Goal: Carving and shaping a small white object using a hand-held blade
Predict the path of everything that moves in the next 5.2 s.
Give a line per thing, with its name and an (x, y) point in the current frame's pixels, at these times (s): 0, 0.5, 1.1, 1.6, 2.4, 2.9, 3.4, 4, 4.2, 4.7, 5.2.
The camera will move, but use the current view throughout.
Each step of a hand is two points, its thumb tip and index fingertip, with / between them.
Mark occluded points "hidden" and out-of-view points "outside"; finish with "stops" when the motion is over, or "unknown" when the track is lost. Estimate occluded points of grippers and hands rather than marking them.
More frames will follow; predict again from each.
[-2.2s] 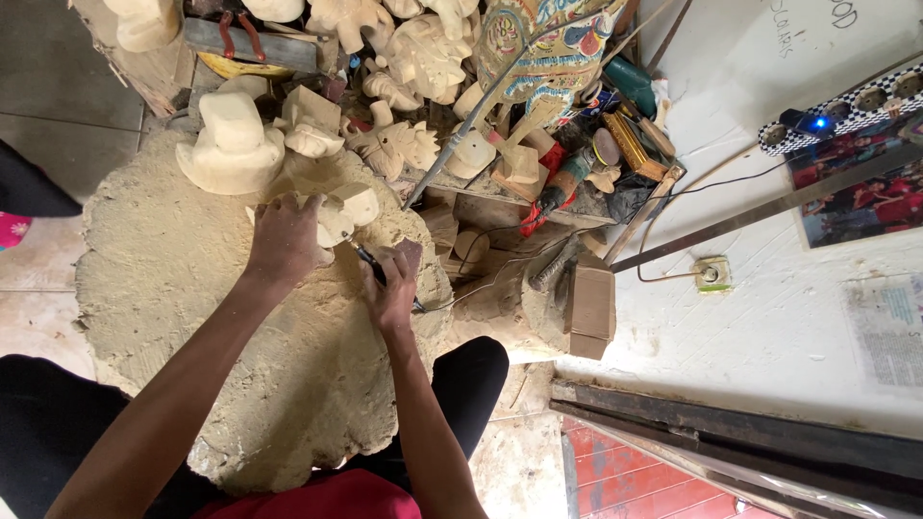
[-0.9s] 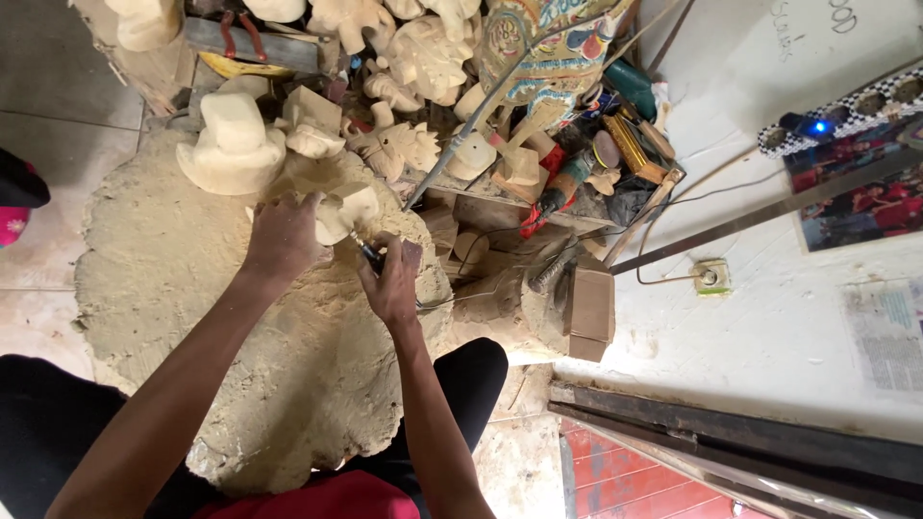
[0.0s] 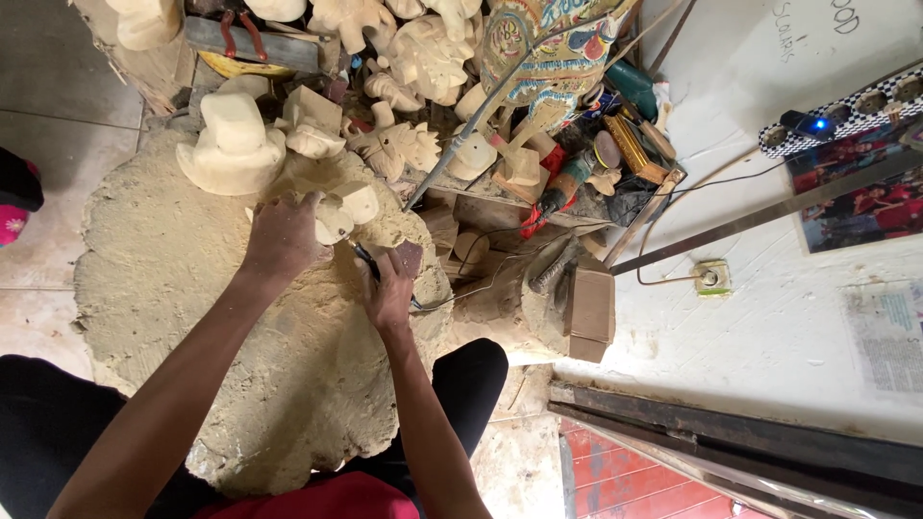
pale wooden figure carving: (326, 215) (327, 217) (328, 217) (328, 217) (328, 219) (331, 223) (333, 223) stops
left hand: (310, 227)/(320, 199) (308, 229)/(321, 200) (310, 228)/(320, 202) (307, 229)/(319, 202) (310, 230)/(322, 200) (346, 259)/(324, 195) (338, 262)/(335, 193) (346, 260)/(347, 204) (346, 257)/(349, 202) (344, 259)/(347, 202) (348, 256)/(332, 208)
right hand: (353, 259)/(362, 251) (362, 251)/(368, 245) (363, 249)/(370, 240) (362, 255)/(368, 243) (362, 251)/(369, 243) (363, 254)/(369, 242) (362, 260)/(370, 251) (360, 260)/(366, 250) (365, 257)/(372, 250) (363, 253)/(376, 252) (371, 251)/(378, 240)

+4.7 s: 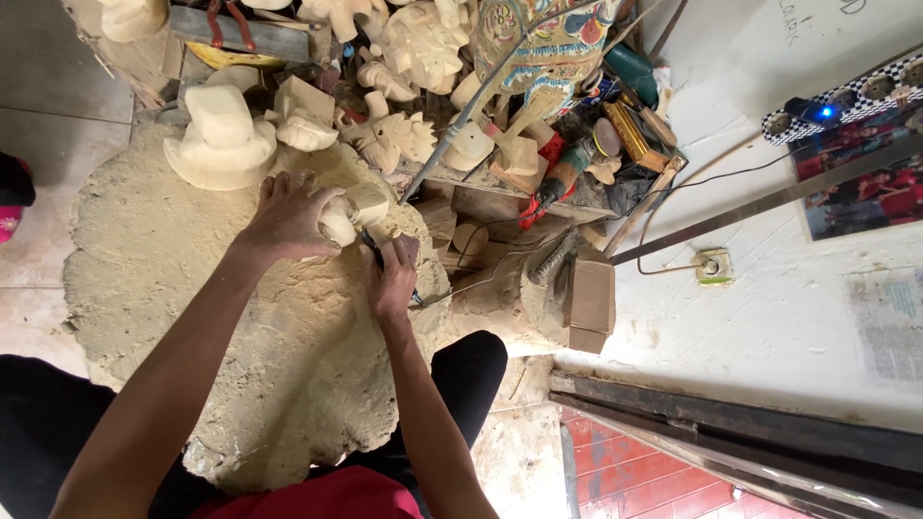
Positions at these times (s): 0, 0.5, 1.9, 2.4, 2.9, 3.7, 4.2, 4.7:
left hand: (338, 253)/(339, 194) (341, 250)/(324, 202) (341, 262)/(328, 196) (340, 263)/(328, 200) (338, 267)/(328, 201) (338, 261)/(328, 199) (338, 265)/(326, 201) (348, 269)/(325, 193)

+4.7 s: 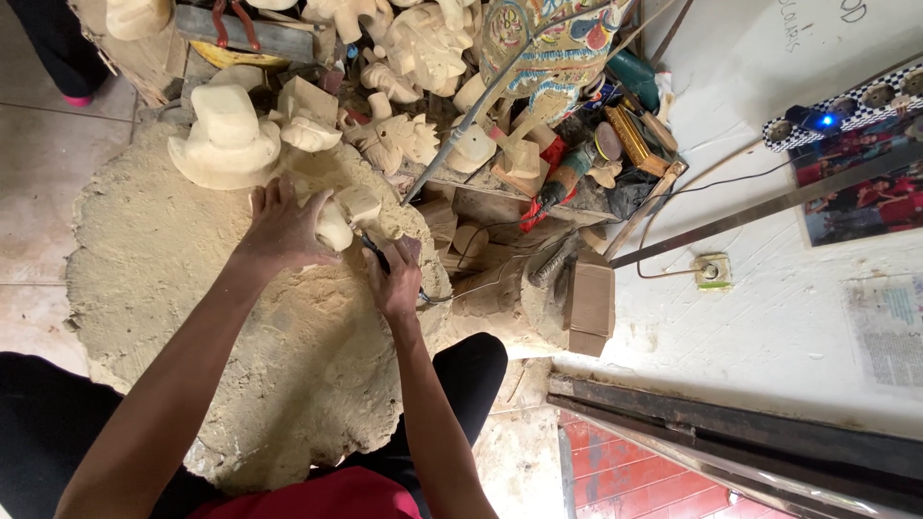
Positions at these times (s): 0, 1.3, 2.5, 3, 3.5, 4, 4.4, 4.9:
black corded rotary carving tool: (378, 255) (374, 251) (371, 251) (368, 255) (372, 255) (368, 247) (361, 249) (360, 247)

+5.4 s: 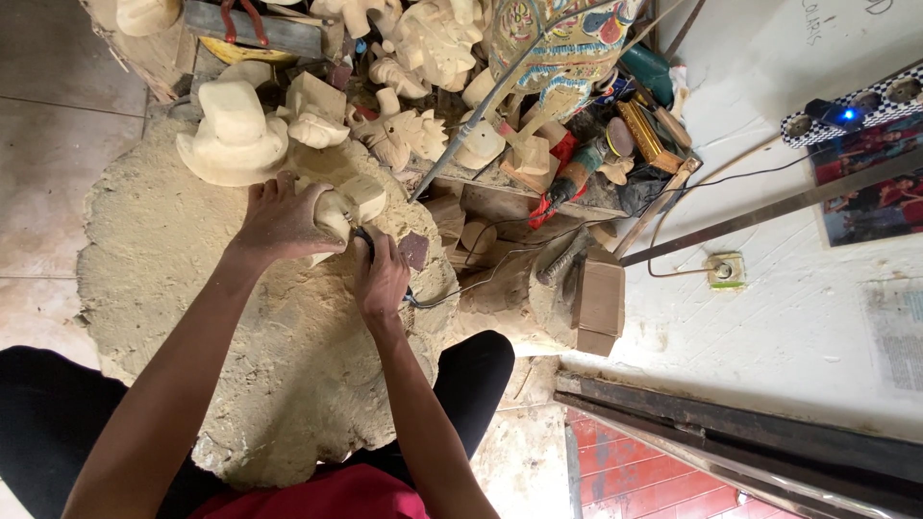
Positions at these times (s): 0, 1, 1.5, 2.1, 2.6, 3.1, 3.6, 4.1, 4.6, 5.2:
pale wooden figure carving: (335, 212) (336, 209) (335, 210) (336, 209) (336, 207) (338, 201) (344, 197) (345, 196) (337, 195) (333, 194)
black corded rotary carving tool: (368, 245) (366, 249) (369, 251) (370, 249) (370, 250) (391, 245) (385, 243) (388, 238) (383, 243) (379, 243)
left hand: (355, 255)/(327, 188) (354, 253)/(329, 188) (355, 254)/(328, 188) (356, 253)/(328, 186) (355, 252)/(325, 186) (358, 255)/(320, 174) (361, 254)/(328, 174) (359, 248)/(325, 169) (356, 243)/(314, 169) (353, 244)/(306, 167)
right hand: (355, 240)/(363, 229) (356, 245)/(362, 233) (360, 245)/(365, 233) (360, 245)/(367, 238) (362, 251)/(368, 248) (380, 243)/(384, 234) (375, 237)/(379, 229) (382, 234)/(386, 226) (376, 237)/(380, 231) (372, 242)/(377, 229)

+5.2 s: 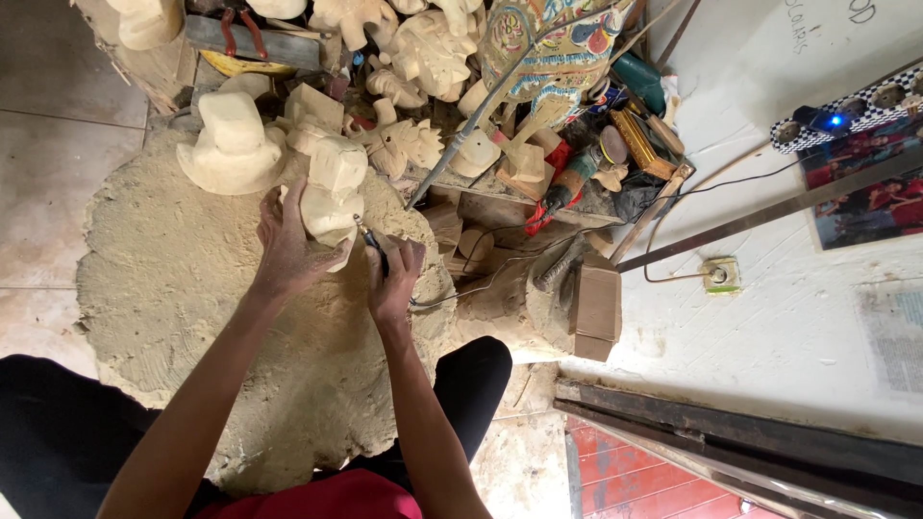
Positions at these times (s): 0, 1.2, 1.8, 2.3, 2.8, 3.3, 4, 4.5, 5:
pale wooden figure carving: (330, 202) (327, 227) (325, 190) (342, 200) (333, 197) (337, 202) (329, 196) (319, 189) (327, 193)
left hand: (350, 251)/(304, 175) (349, 229)/(317, 176) (352, 173)/(288, 122) (367, 205)/(347, 153) (350, 196)/(338, 152) (357, 213)/(348, 173) (345, 197)/(331, 158) (305, 168)/(280, 137) (317, 191)/(304, 161)

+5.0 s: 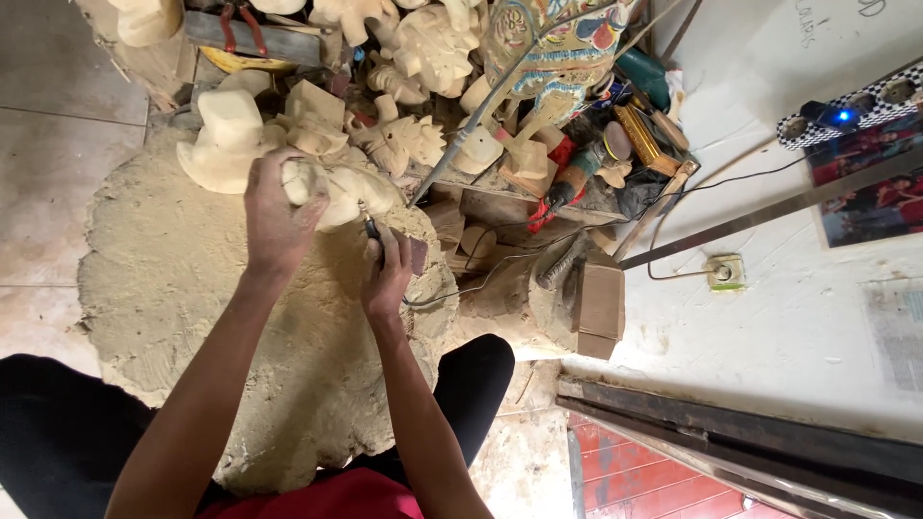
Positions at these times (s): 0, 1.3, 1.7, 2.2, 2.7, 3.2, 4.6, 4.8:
black corded rotary carving tool: (375, 238) (384, 234) (400, 232) (381, 229) stops
left hand: (319, 188)/(305, 158) (356, 185)/(324, 155) (352, 189)/(313, 150) (334, 178)/(322, 156) (329, 179)/(318, 155) (333, 185)/(320, 162) stops
right hand: (371, 240)/(376, 223) (374, 234)/(381, 217) (392, 227)/(396, 216) (378, 229)/(379, 219) stops

